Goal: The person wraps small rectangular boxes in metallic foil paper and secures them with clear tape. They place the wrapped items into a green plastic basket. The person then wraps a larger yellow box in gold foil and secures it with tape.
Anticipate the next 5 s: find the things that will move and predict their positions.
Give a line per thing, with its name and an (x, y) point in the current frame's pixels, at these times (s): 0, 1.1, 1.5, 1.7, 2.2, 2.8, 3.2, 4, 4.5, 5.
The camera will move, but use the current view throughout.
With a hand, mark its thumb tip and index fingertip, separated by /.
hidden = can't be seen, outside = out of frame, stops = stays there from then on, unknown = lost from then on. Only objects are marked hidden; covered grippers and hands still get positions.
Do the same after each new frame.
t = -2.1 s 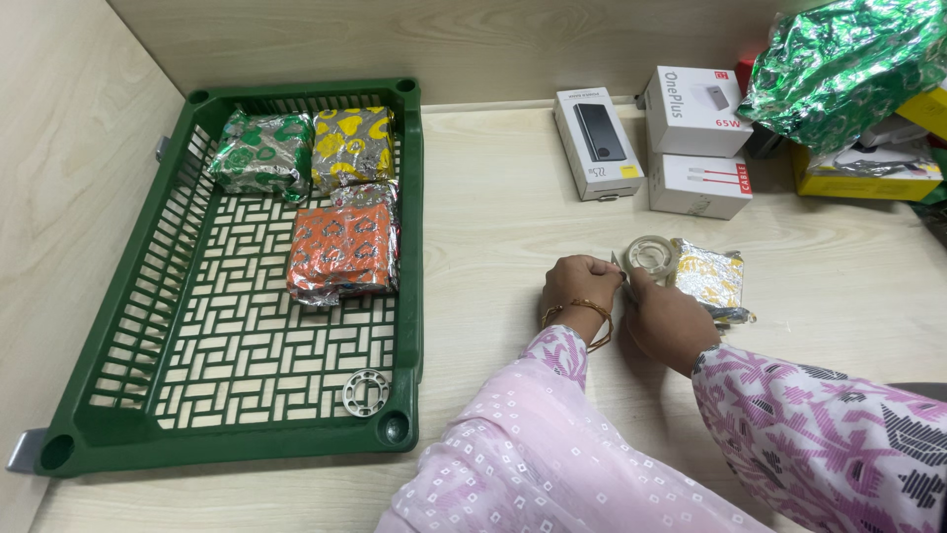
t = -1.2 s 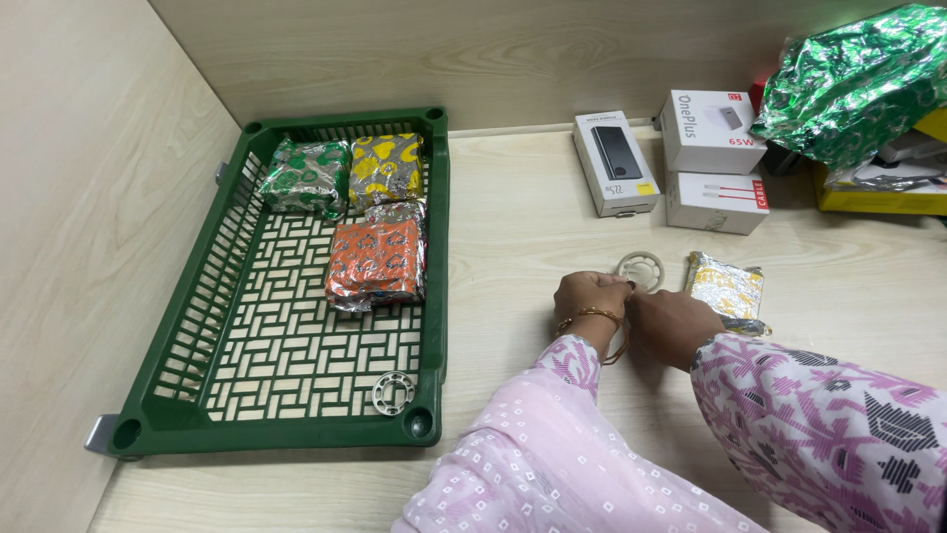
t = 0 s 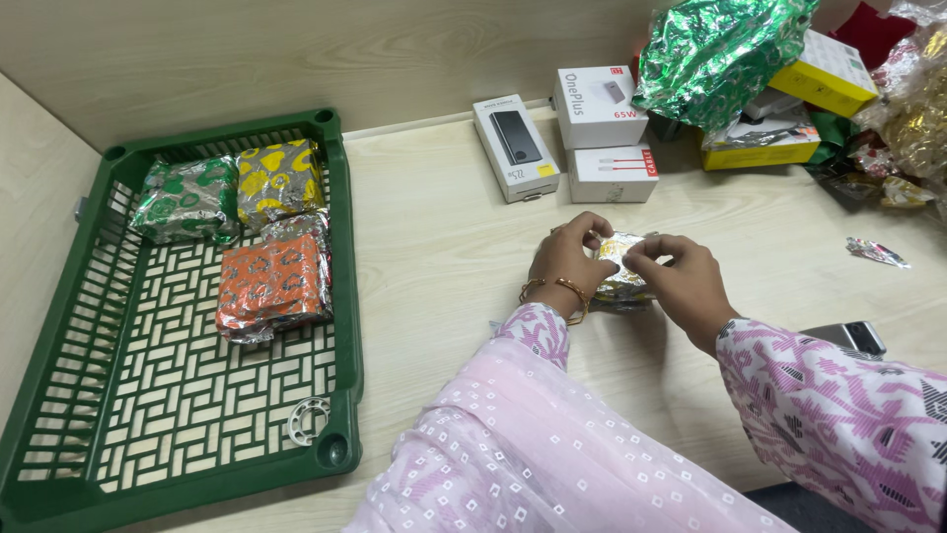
small box wrapped in yellow and silver foil: (623, 269) (651, 284) (651, 284) (651, 284) (658, 272) (668, 264) (685, 230) (705, 242) (700, 226) (708, 201)
clear tape roll: hidden (538, 264) (517, 270) stops
left hand: (615, 272)/(605, 240) (542, 279)/(549, 279) (474, 299)/(462, 272) (512, 295)/(503, 263) (631, 278)/(601, 246) (635, 307)/(650, 261) (636, 232)/(632, 226) (641, 181)/(639, 176) (691, 207)/(637, 150) (670, 212)/(642, 158)
right hand: (630, 260)/(634, 258) (682, 266)/(676, 270) (629, 265)/(624, 257) (632, 265)/(628, 258) (698, 263)/(693, 261) (695, 297)/(709, 224) (746, 195)/(724, 196) (688, 191)/(675, 183) (697, 179)/(689, 173) (708, 156)/(703, 143)

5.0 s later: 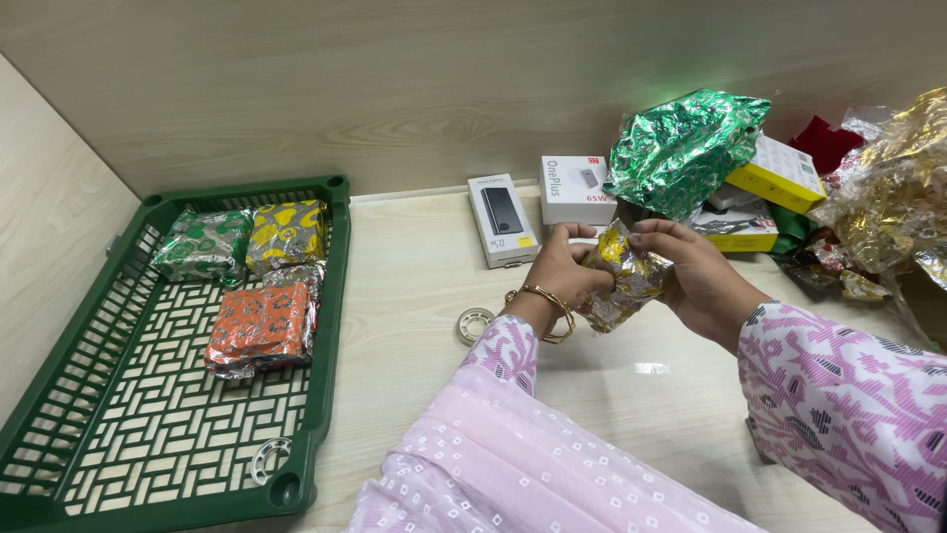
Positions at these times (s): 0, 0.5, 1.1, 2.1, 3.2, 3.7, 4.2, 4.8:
small box wrapped in yellow and silver foil: (621, 277) (631, 281) (652, 280) (618, 282) (619, 299) (621, 294) (618, 289) (609, 289)
left hand: (611, 286)/(592, 236) (617, 284)/(618, 252) (635, 274)/(645, 231) (603, 267)/(584, 245) (593, 284)/(591, 248) (596, 272)/(590, 261) (592, 265)/(585, 271) (580, 255)/(578, 271)
right hand: (641, 239)/(639, 228) (644, 237)/(638, 230) (654, 249)/(617, 264) (650, 244)/(642, 235) (641, 262)/(653, 243) (647, 257)/(662, 247) (646, 252)/(633, 247) (640, 257)/(629, 269)

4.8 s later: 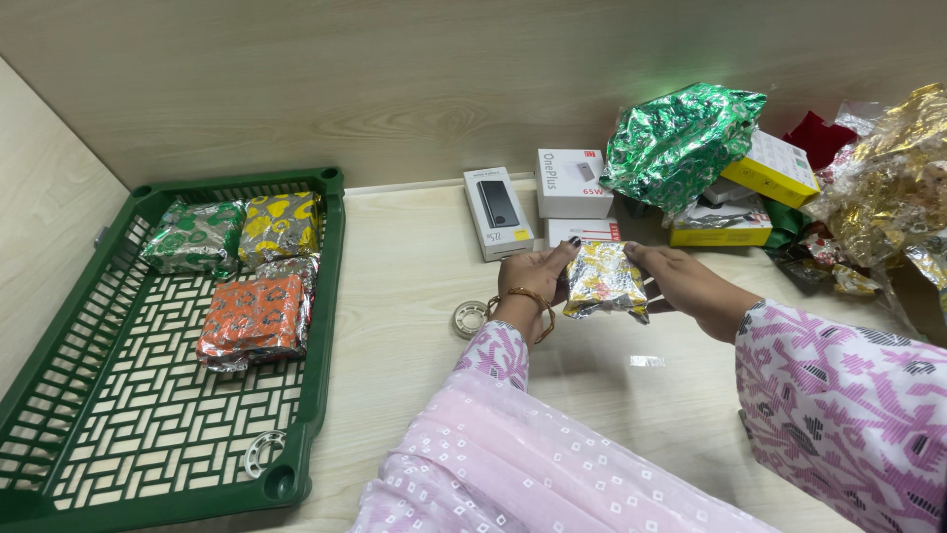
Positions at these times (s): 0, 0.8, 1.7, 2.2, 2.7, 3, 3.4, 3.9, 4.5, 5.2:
small box wrapped in yellow and silver foil: (605, 278) (621, 264) (598, 299) (504, 285) (338, 260) (279, 233) (294, 255) (298, 262) (303, 270) (303, 270)
left hand: (576, 246)/(574, 262) (584, 278)/(586, 278) (578, 305)/(546, 273) (497, 274)/(476, 240) (291, 224)/(307, 220) (251, 231)/(250, 204) (261, 253)/(264, 229) (266, 263)/(264, 250) (265, 208)/(270, 199) (537, 249)/(542, 241)
right hand: (636, 248)/(624, 260) (667, 260)/(653, 269) (642, 295)/(646, 279) (524, 299)/(530, 239) (329, 259)/(351, 225) (256, 236)/(278, 194) (280, 254)/(299, 227) (296, 262)/(301, 240) (319, 230)/(334, 218) (572, 229)/(571, 224)

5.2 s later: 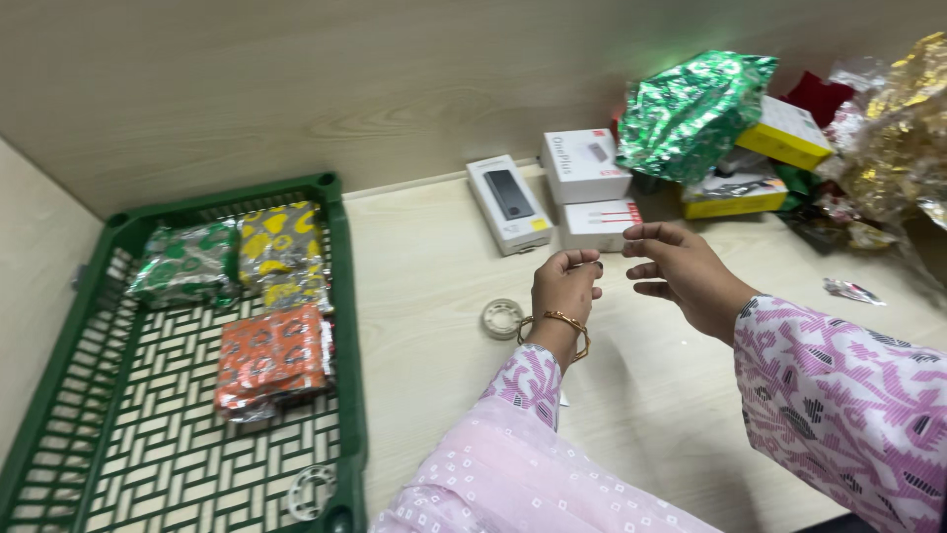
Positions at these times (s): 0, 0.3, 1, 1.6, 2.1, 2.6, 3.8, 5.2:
yellow and white power bank box: (784, 133) (784, 133) (784, 133) (902, 158) (891, 153) outside outside outside
green and silver foil sheet: (691, 116) (691, 116) (691, 116) (691, 116) (691, 116) (834, 134) (725, 215) outside
left hand: (596, 269)/(598, 259) (715, 276)/(712, 269) (773, 281)/(768, 275) (746, 268)/(729, 257) (727, 264)/(712, 257) (778, 254)/(755, 245) (729, 252)/(714, 260) (872, 264)/(835, 247)
right hand: (634, 246)/(629, 238) (768, 257)/(760, 254) (847, 243)/(836, 246) (926, 170)/(878, 210) (903, 164)/(870, 180) outside/(933, 153) (942, 361)/(932, 316) outside

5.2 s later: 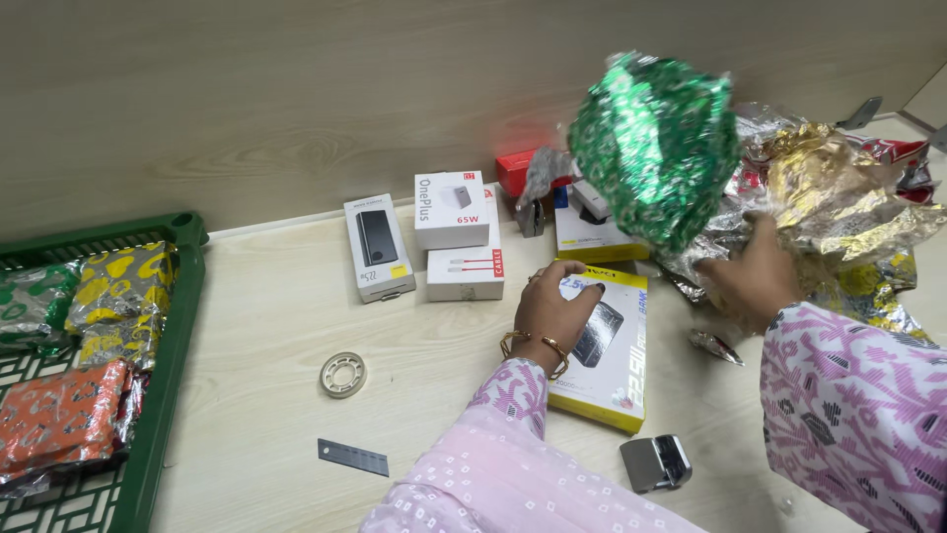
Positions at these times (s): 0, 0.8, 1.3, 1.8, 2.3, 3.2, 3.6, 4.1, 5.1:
yellow and white power bank box: (599, 343) (565, 392) stops
green and silver foil sheet: (654, 148) (606, 178) (552, 206) (504, 223) (504, 223) (504, 223) (504, 223) (504, 223) (640, 115)
gold foil sheet: (836, 200) (801, 249) (794, 227) (706, 259) (620, 247) (594, 232) (623, 354) (629, 369) (541, 181)
left hand: (599, 289)/(579, 271) (663, 247)/(617, 221) (661, 234)/(650, 243) (616, 264)/(612, 255) (490, 222)/(511, 228) (396, 222)/(435, 208) (458, 258)/(483, 261) (474, 260)/(495, 259) (426, 237)/(451, 228)
right hand: (696, 264)/(751, 218) (757, 331)/(772, 330) (755, 276)/(772, 278) (724, 293)/(747, 290) (669, 334)/(700, 296) (712, 237)/(733, 225) (709, 227)/(726, 218) (695, 212)/(709, 203) (695, 196)/(705, 183)

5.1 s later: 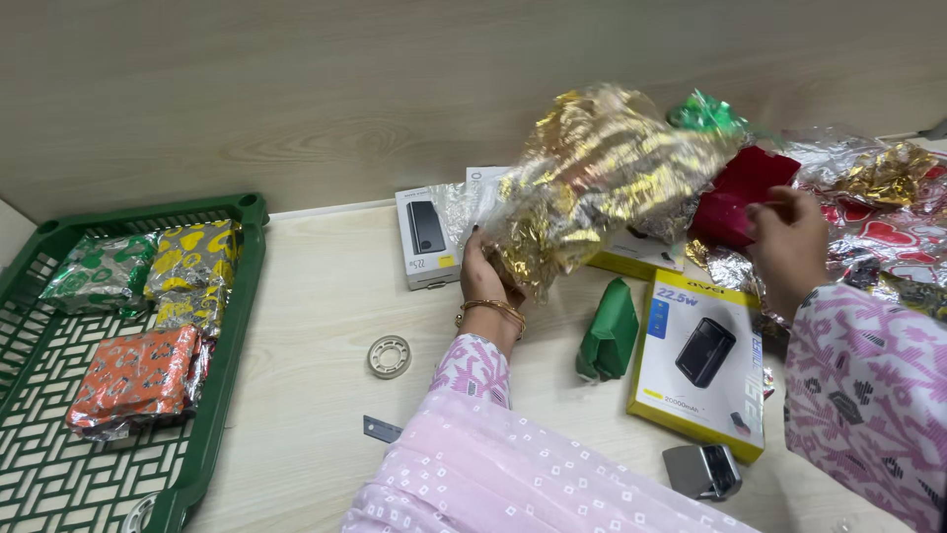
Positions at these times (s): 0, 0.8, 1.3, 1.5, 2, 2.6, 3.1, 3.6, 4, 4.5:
yellow and white power bank box: (701, 360) (701, 360) (701, 360) (701, 360) (701, 360) (699, 369) (625, 343) (591, 345) (608, 338) (670, 316)
green and silver foil sheet: (701, 118) (625, 159) stops
gold foil sheet: (599, 178) (430, 239) (381, 290) (381, 290) (381, 290) (381, 290) (381, 290) (191, 312) (111, 278) outside
folded green paper wrapper: (608, 332) (608, 332) (619, 342) (618, 337) (609, 305) (724, 247) (724, 247) (724, 247) (724, 247) hidden
left hand: (474, 231)/(498, 224) (375, 267)/(371, 298) (435, 275)/(337, 247) (519, 293)/(475, 258) (579, 322)/(567, 313) (615, 347)/(600, 340) (571, 332)/(559, 317) (431, 320)/(413, 315) (355, 284)/(349, 300) (408, 339)/(427, 320)
right hand: (754, 205)/(765, 192) (615, 273)/(627, 235) (604, 320)/(628, 280) (633, 297)/(640, 278) (652, 313)/(647, 306) (726, 321)/(763, 311) (648, 351)/(664, 364) (624, 341)/(621, 353) (639, 345)/(631, 358) (684, 338)/(721, 346)

